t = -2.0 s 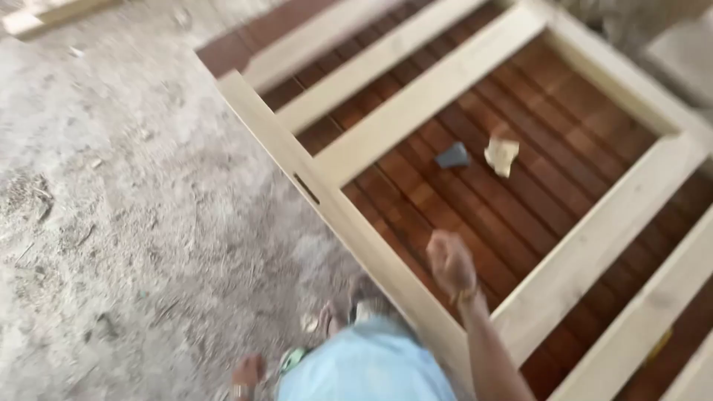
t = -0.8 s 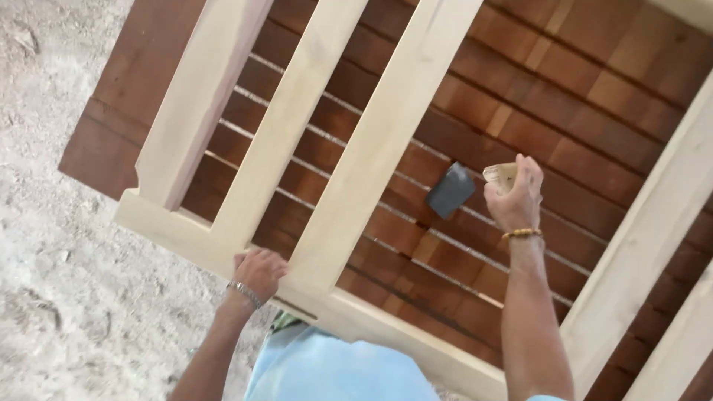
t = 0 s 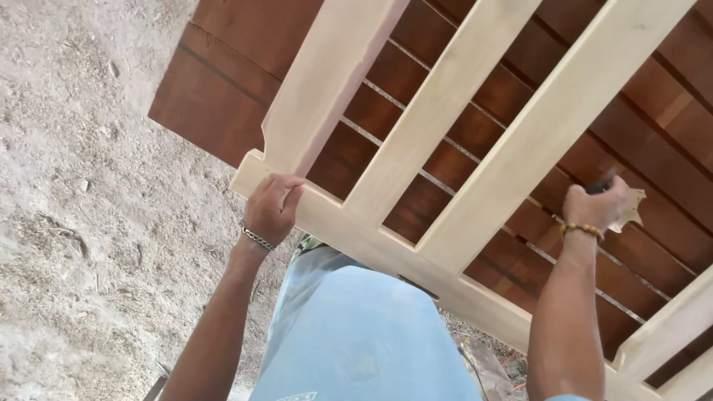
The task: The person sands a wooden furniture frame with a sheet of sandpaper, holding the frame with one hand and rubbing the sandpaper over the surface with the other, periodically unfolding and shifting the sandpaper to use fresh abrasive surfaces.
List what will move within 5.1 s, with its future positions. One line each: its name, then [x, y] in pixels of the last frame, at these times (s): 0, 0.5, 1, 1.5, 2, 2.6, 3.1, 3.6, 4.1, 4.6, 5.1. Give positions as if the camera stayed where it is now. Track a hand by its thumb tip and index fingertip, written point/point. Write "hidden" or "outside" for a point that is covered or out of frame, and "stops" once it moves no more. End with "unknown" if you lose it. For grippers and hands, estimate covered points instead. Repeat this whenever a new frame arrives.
green-backed dark gray sandpaper: [600, 184] [432, 237] [404, 243] [349, 245] [294, 242] [307, 163] [369, 86] [370, 143] stops
torn cream-backed red sandpaper: [629, 208] [629, 208] [629, 208] [629, 208] [609, 183] [448, 250] [410, 232] [392, 246] [402, 251] [407, 240] [354, 247]
left hand: [303, 189]/[303, 184] [395, 234]/[393, 217] [397, 249]/[395, 232] [337, 235]/[339, 224] [269, 218]/[296, 204] [303, 146]/[301, 139] [374, 92]/[359, 86] [424, 255]/[422, 245] [417, 245]/[421, 241] [395, 242]/[392, 242] [418, 258]/[399, 238]
right hand: [577, 187]/[617, 177] [446, 232]/[460, 206] [386, 266]/[409, 238] [510, 203]/[541, 178] [586, 181]/[587, 186] [471, 227]/[445, 211] [439, 233]/[436, 234] [446, 222]/[437, 215] [452, 234]/[446, 222] [446, 236]/[444, 215] [409, 248]/[407, 227]

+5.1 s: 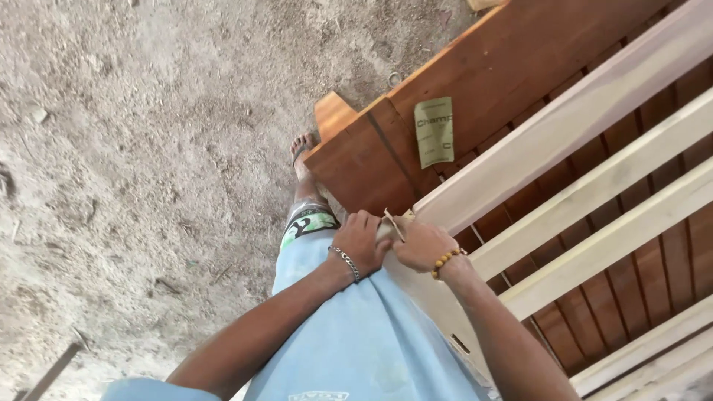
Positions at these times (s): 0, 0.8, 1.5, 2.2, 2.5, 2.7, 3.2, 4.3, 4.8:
torn cream-backed red sandpaper: [393, 225] [412, 224] [420, 234] [430, 223] [402, 216] [396, 217] [390, 225] [385, 205] [530, 171]
left hand: [390, 245]/[380, 222] [403, 256]/[388, 230] [404, 249]/[386, 226] [382, 248]/[386, 228] [388, 247]/[380, 221] [388, 244]/[382, 218] [388, 247]/[383, 220] [386, 233]/[368, 197] [381, 151]/[368, 133]
right hand: [399, 236]/[396, 217] [425, 245]/[428, 252] [423, 242]/[424, 243] [429, 244]/[425, 230] [404, 229]/[400, 224] [398, 230]/[400, 223] [400, 231]/[391, 213] [398, 224]/[401, 215] [500, 185]/[505, 167]

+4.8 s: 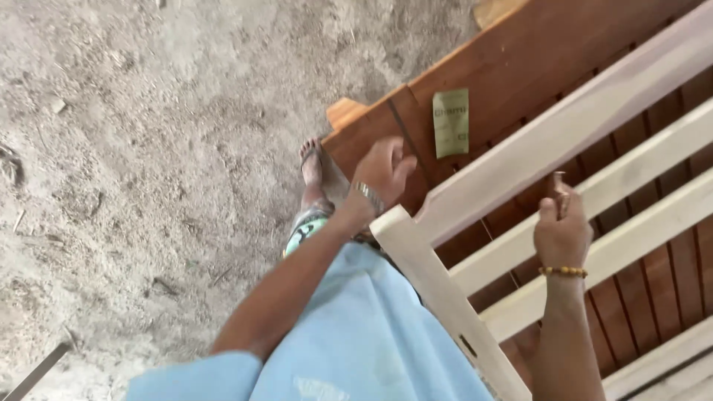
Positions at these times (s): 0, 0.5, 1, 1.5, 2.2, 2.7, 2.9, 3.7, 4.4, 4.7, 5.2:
green-backed dark gray sandpaper: [451, 123] [467, 59] [412, 78] [341, 193] [325, 214] [341, 226] [355, 222] [359, 217] [350, 211] [349, 214] [322, 195]
torn cream-backed red sandpaper: [560, 194] [541, 208] [428, 249] stops
left hand: [415, 169]/[401, 151] [422, 98]/[410, 71] [400, 152]/[395, 139] [385, 232]/[380, 206] [384, 224]/[370, 185] [382, 224]/[370, 183] [373, 225]/[372, 186] [375, 221]/[374, 182] [374, 223]/[375, 182] [370, 220]/[372, 183] [369, 219]/[369, 180]
right hand: [529, 206]/[532, 191] [520, 209]/[566, 209] [420, 171]/[417, 124] [392, 217]/[393, 196] [396, 229]/[385, 194] [392, 231]/[395, 209] [398, 229]/[397, 220] [403, 232]/[401, 218] [401, 234]/[395, 220] [400, 238]/[392, 219] [407, 227]/[390, 198]

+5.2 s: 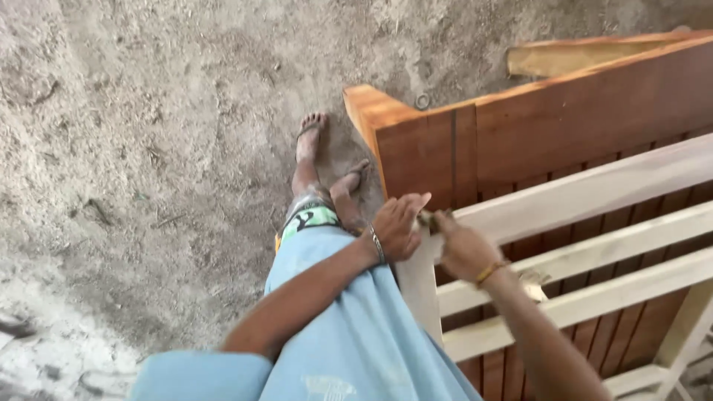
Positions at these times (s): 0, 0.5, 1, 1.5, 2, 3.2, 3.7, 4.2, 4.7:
green-backed dark gray sandpaper: [430, 221] [432, 225] [431, 235] [429, 222] [430, 230] [382, 207] [390, 201] [397, 188] [385, 203]
left hand: [413, 241]/[425, 202] [414, 240]/[426, 199] [412, 238]/[424, 199] [404, 231]/[415, 193] [403, 224]/[413, 191] [401, 143]/[386, 136] [398, 130]/[382, 122] [394, 130]/[380, 125] [388, 134]/[373, 129]
right hand: [452, 254]/[436, 222] [451, 252]/[442, 224] [446, 250]/[434, 227] [435, 238]/[430, 214] [449, 244]/[438, 219] [381, 228]/[384, 223] [398, 219]/[396, 204] [389, 197]/[382, 194] [385, 220]/[373, 220]

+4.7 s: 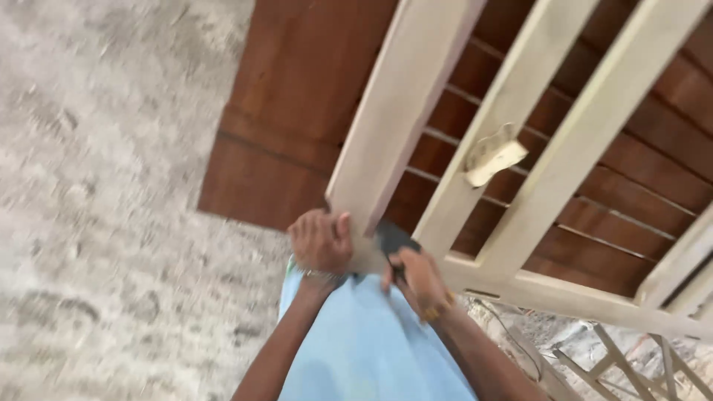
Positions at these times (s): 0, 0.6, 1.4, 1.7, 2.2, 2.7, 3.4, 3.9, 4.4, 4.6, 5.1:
green-backed dark gray sandpaper: [396, 241] [463, 264] [444, 247] [460, 237] [447, 232] [447, 231] [569, 253] [540, 187] stops
torn cream-backed red sandpaper: [495, 156] [495, 156] [495, 156] [495, 156] [495, 156] [495, 156] [433, 98] [543, 218] [577, 235] [572, 246] [544, 251]
left hand: [348, 210]/[334, 214] [337, 175]/[322, 187] [328, 183]/[313, 195] [325, 179]/[310, 192] [327, 180]/[311, 189] [322, 173]/[307, 176] [408, 110]/[415, 96] [529, 223]/[520, 215] [559, 236]/[551, 216] [564, 242]/[559, 224] [520, 223]/[504, 213]
right hand: [404, 255]/[396, 258] [462, 275]/[458, 249] [425, 258]/[424, 239] [446, 242]/[439, 228] [434, 239]/[425, 248] [435, 251]/[421, 257] [527, 251]/[521, 239] [574, 211]/[609, 195] [577, 252]/[569, 236] [572, 260]/[573, 250] [557, 263]/[549, 253]

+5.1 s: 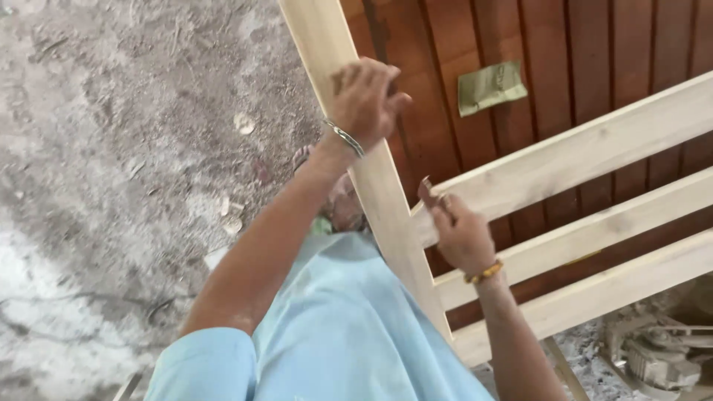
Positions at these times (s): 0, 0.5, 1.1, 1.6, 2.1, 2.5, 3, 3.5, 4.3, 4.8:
torn cream-backed red sandpaper: [430, 195] [412, 225] [445, 195] [406, 170] [396, 158] [429, 157] [415, 157] [397, 159] [398, 143] [409, 165]
left hand: [413, 112]/[400, 84] [397, 89]/[399, 79] [389, 115]/[383, 91] [402, 182]/[407, 161] [394, 168]/[392, 158] [402, 144]/[400, 136] [393, 136]/[393, 128] [372, 132]/[380, 119] [370, 113]/[383, 102] [355, 57]/[349, 42]
right hand: [437, 205]/[434, 197] [414, 221]/[421, 228] [439, 231]/[436, 223] [424, 192]/[430, 184] [417, 169]/[433, 177] [412, 149]/[415, 145] [423, 166]/[421, 158] [418, 159]/[400, 149] [399, 173]/[403, 159] [398, 180]/[401, 181]

